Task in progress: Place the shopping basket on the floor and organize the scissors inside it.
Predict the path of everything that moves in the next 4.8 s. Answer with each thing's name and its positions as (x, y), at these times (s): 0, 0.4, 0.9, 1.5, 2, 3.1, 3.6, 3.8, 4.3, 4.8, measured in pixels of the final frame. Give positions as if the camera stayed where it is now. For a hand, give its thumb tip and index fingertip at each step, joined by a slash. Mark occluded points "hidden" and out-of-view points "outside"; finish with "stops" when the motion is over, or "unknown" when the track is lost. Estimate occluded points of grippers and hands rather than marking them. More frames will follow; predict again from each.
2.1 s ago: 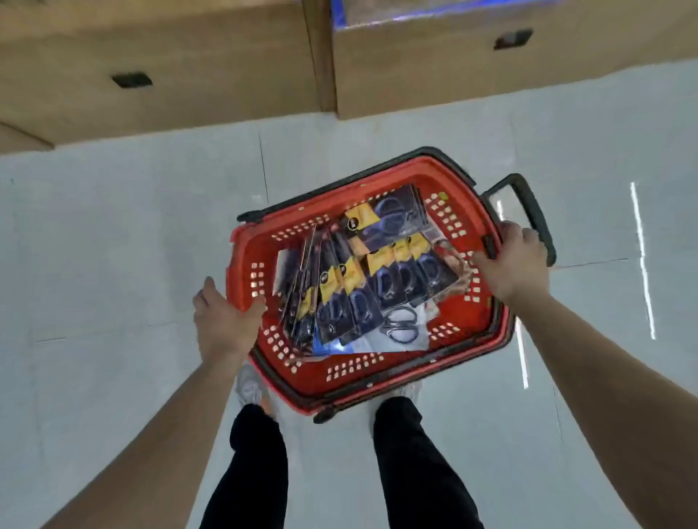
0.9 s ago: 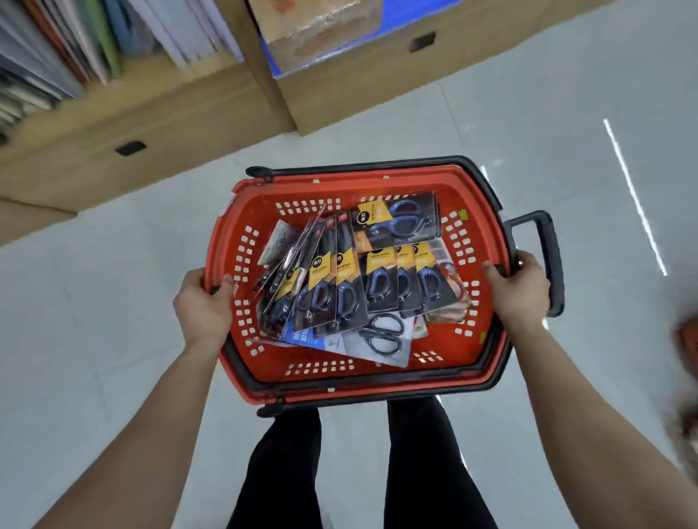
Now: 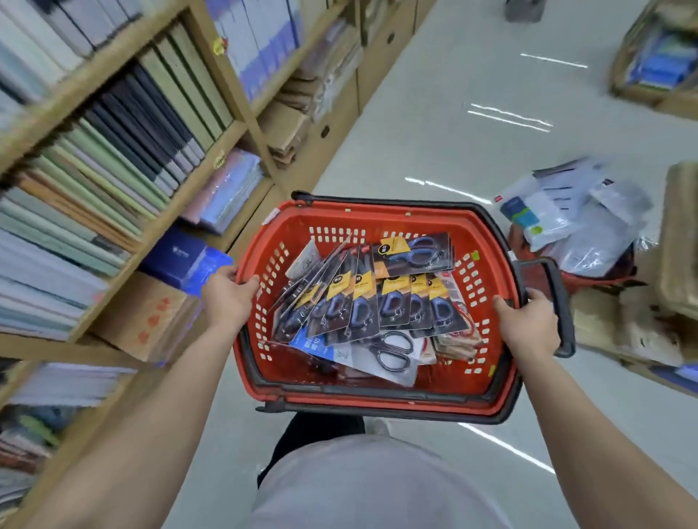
red shopping basket: (376, 308) (417, 201) (457, 82) outside outside outside outside outside outside outside
left hand: (258, 276)/(249, 273) (321, 163)/(312, 164) (381, 41)/(371, 45) outside outside outside outside outside outside outside
right hand: (498, 293)/(510, 297) (524, 191)/(536, 198) (551, 70)/(559, 77) outside outside outside outside outside outside outside

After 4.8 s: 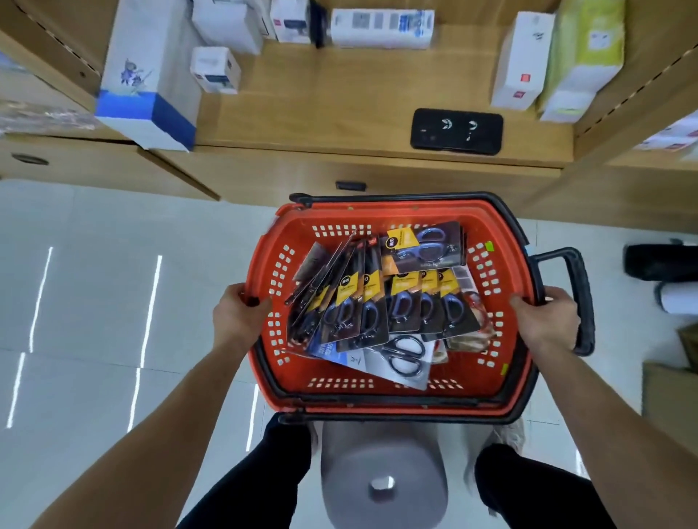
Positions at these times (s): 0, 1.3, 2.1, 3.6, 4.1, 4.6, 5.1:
black scissors pack: hidden hidden hidden (381, 318) (373, 316) (330, 300) (381, 308)
left hand: (273, 293)/(252, 286) (377, 267)/(355, 240) (384, 296)/(363, 264) (394, 320)/(371, 300) (390, 315)/(365, 292) (337, 290)/(330, 283) (398, 308)/(376, 284)
right hand: (513, 293)/(529, 292) (421, 241)/(446, 223) (424, 287)/(441, 263) (410, 342)/(430, 311) (399, 344)/(418, 302) (430, 319)/(452, 282) (408, 306)/(412, 274)

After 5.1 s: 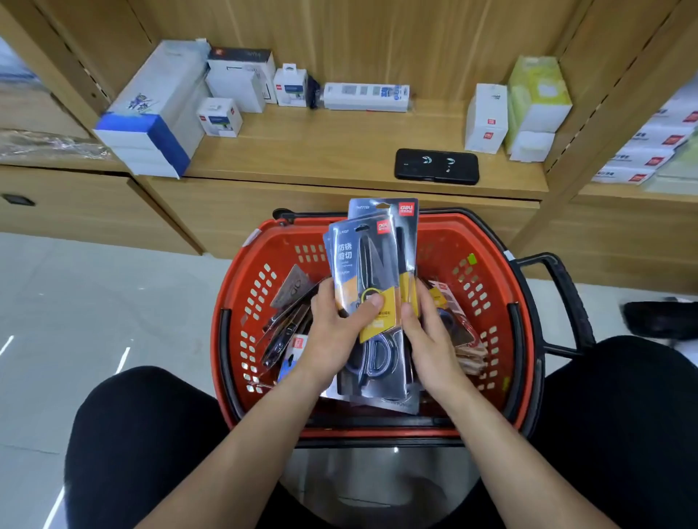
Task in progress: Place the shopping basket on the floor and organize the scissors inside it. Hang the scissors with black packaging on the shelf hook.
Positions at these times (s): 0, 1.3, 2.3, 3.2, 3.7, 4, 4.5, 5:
black scissors pack: (369, 305) (409, 185) (441, 80) outside outside outside outside outside
black scissors pack: hidden (351, 227) (348, 171) (276, 73) (266, 64) (264, 58) (270, 70) outside
black scissors pack: hidden hidden (329, 154) (238, 43) (231, 39) (232, 41) (241, 57) (243, 51)
black scissors pack: hidden hidden hidden (210, 59) (211, 62) (208, 61) (221, 82) (219, 86)
left hand: (389, 294)/(362, 279) (364, 214)/(321, 193) (337, 158)/(284, 125) (234, 34)/outside (236, 37)/outside (238, 40)/outside (255, 39)/(199, 17) (238, 31)/(182, 10)
right hand: (401, 296)/(404, 271) (415, 223)/(404, 221) (443, 164)/(446, 145) outside outside outside (289, 93)/(291, 57) outside

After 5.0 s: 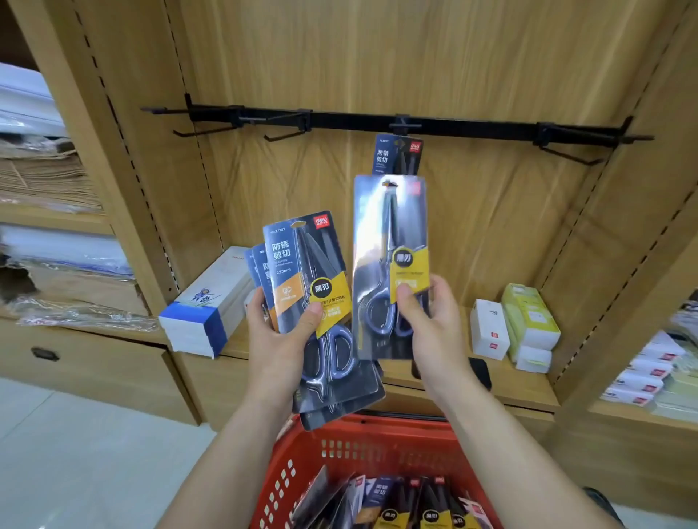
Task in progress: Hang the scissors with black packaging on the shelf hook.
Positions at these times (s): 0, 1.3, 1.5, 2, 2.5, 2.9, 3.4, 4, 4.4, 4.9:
black scissors pack: (392, 267) (394, 193) (394, 193) (394, 193) (394, 193) hidden hidden hidden hidden hidden
black scissors pack: (320, 311) (318, 306) (334, 315) (347, 312) (368, 304) (402, 231) (400, 224) (395, 202) stops
black scissors pack: (297, 333) (298, 323) (312, 331) (315, 330) (325, 339) (320, 329) (316, 327) (346, 334) (368, 324) (402, 251)
black scissors pack: hidden hidden hidden (290, 314) (286, 298) (276, 296) (272, 294) (299, 297) (309, 322) (305, 323)
left hand: (321, 303)/(282, 281) (320, 302)/(280, 277) (343, 307)/(299, 279) (312, 303)/(295, 279) (317, 315)/(306, 290) (300, 305)/(287, 284) (296, 304)/(282, 284) (329, 307)/(313, 281) (322, 303)/(310, 281) (298, 308)/(284, 285)
right hand: (398, 285)/(399, 282) (395, 256)/(415, 249) (347, 329)/(352, 319) (370, 332)/(366, 319) (389, 326)/(381, 323) (425, 259)/(421, 250) (421, 248)/(423, 238) (374, 304)/(369, 303) (371, 332)/(381, 311) (405, 261)/(421, 240)

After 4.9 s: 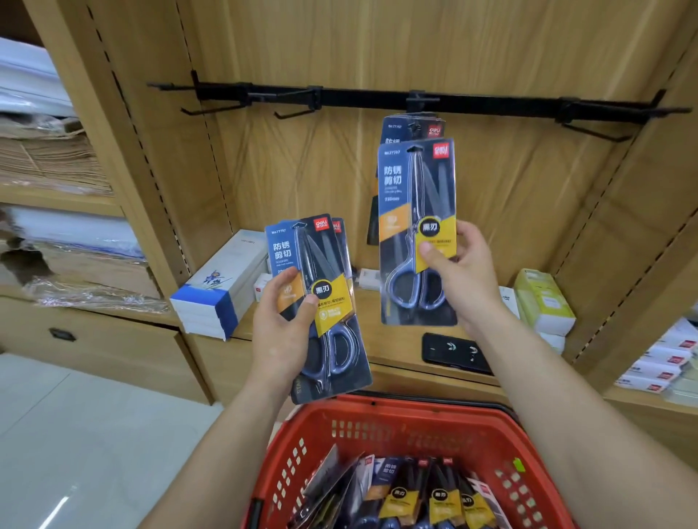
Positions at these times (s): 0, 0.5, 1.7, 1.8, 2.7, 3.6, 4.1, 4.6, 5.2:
black scissors pack: (418, 232) (414, 212) (413, 195) (413, 195) hidden hidden hidden hidden hidden
black scissors pack: (317, 305) (312, 297) (347, 302) (350, 299) (414, 205) (410, 182) (410, 182) hidden hidden
black scissors pack: (330, 311) (323, 302) (350, 304) (345, 306) (320, 303) (337, 295) (398, 237) (413, 209) (413, 287)
left hand: (310, 290)/(296, 266) (303, 285)/(291, 259) (341, 283)/(326, 263) (329, 283)/(319, 261) (307, 299)/(283, 263) (324, 290)/(303, 253) (354, 276)/(347, 250) (348, 282)/(337, 257) (354, 342)/(343, 314)
right hand: (420, 243)/(437, 222) (416, 230)/(434, 207) (367, 313)/(365, 289) (373, 310)/(373, 288) (429, 233)/(439, 219) (414, 244)/(437, 234) (407, 255)/(414, 231) (424, 223)/(428, 203) (426, 285)/(438, 281)

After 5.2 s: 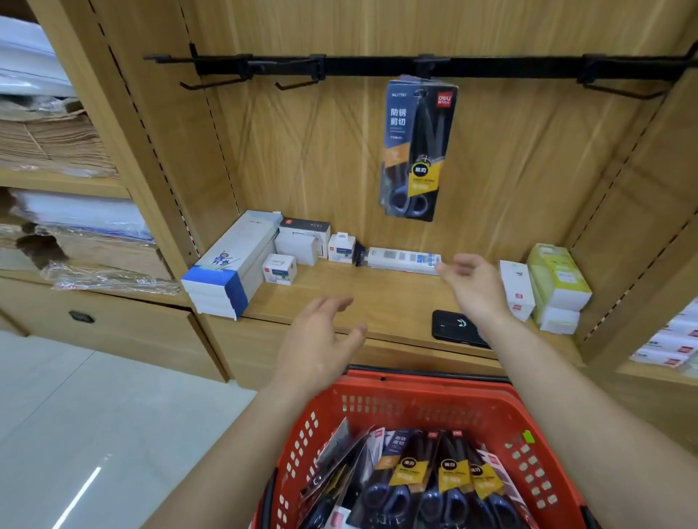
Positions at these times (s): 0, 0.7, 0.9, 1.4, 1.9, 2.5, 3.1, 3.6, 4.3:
black scissors pack: (395, 478) (420, 488) (429, 487) (462, 491) (477, 496) (519, 507) (471, 448) (476, 434) (419, 242)
bunch of black scissors packs: (460, 482) (468, 497) (475, 497) (505, 513) outside (526, 520) (435, 446) (419, 427) (332, 304)
left hand: (363, 319)/(352, 292) (427, 516)/(405, 478) (435, 494)/(413, 488) (463, 515)/(443, 498) (446, 490)/(441, 485) (463, 484)/(439, 469) (446, 448)/(416, 425) (399, 405)/(387, 389) (328, 283)/(315, 272)
right hand: (436, 261)/(449, 257) (467, 479)/(485, 467) (454, 467)/(485, 468) (462, 457)/(473, 475) (473, 484)/(481, 461) (513, 493)/(525, 458) (475, 438)/(472, 434) (483, 425)/(479, 415) (441, 234)/(441, 222)

